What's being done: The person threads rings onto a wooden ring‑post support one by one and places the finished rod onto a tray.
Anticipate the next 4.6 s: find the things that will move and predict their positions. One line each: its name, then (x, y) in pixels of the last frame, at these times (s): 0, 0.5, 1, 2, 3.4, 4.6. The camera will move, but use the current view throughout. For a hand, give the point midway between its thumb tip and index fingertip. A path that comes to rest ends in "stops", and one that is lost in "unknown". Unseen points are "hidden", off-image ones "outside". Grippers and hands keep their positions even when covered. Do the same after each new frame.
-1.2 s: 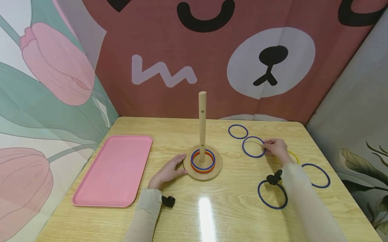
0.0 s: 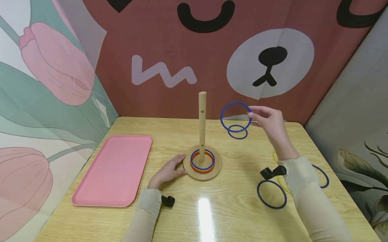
blue plastic ring: (236, 117) (220, 100) (207, 106) (205, 153) (202, 162) (202, 162)
right hand: (250, 110) (236, 93) (222, 100) (213, 145) (241, 133) (242, 132)

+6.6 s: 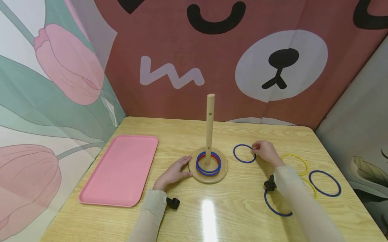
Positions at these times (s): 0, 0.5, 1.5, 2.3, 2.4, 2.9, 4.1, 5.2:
blue plastic ring: (244, 153) (245, 155) (242, 139) (236, 103) (233, 100) (217, 108) (211, 160) (209, 162)
right hand: (254, 149) (254, 150) (254, 132) (250, 97) (247, 94) (232, 102) (222, 152) (219, 157)

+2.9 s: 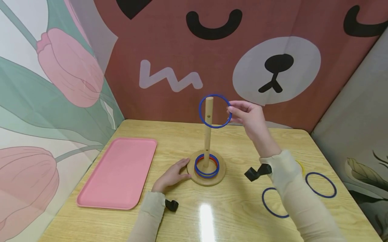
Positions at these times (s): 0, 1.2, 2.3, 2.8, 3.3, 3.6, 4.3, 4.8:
blue plastic ring: (215, 111) (210, 162) (207, 164) stops
right hand: (230, 105) (220, 154) (217, 159) (227, 157) (253, 162) (264, 173) (273, 190) (273, 189)

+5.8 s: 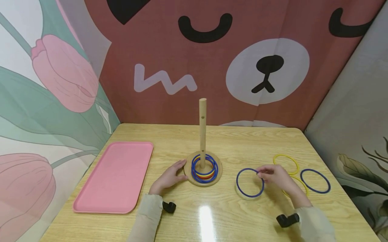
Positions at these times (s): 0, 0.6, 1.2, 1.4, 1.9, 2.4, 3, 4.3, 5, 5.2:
blue plastic ring: (250, 183) (235, 154) (216, 122) (212, 113) (207, 113) (206, 133) (204, 156) (205, 167) stops
right hand: (258, 173) (246, 146) (229, 114) (226, 106) (222, 108) (219, 127) (216, 149) (220, 157) (257, 143) (268, 143)

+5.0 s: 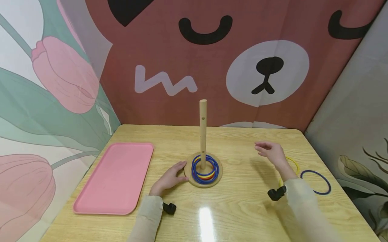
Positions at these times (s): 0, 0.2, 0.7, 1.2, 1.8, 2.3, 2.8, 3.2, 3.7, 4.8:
yellow plastic ring: (286, 166) (286, 166) (286, 166) (286, 166) (282, 164) (276, 162) (267, 152) (255, 137) (242, 113) (207, 110)
right hand: (257, 144) (268, 144) (286, 151) (297, 159) (295, 163) (290, 159) (278, 147) (267, 131) (255, 107) (221, 104)

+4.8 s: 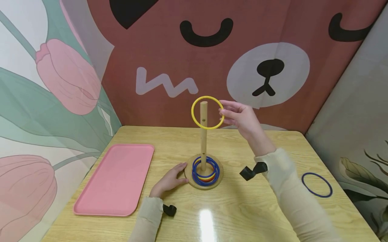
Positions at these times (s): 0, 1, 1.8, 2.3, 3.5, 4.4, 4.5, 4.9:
yellow plastic ring: (208, 112) (204, 159) (207, 170) stops
right hand: (221, 106) (214, 152) (216, 161) (219, 161) (280, 163) (307, 180) stops

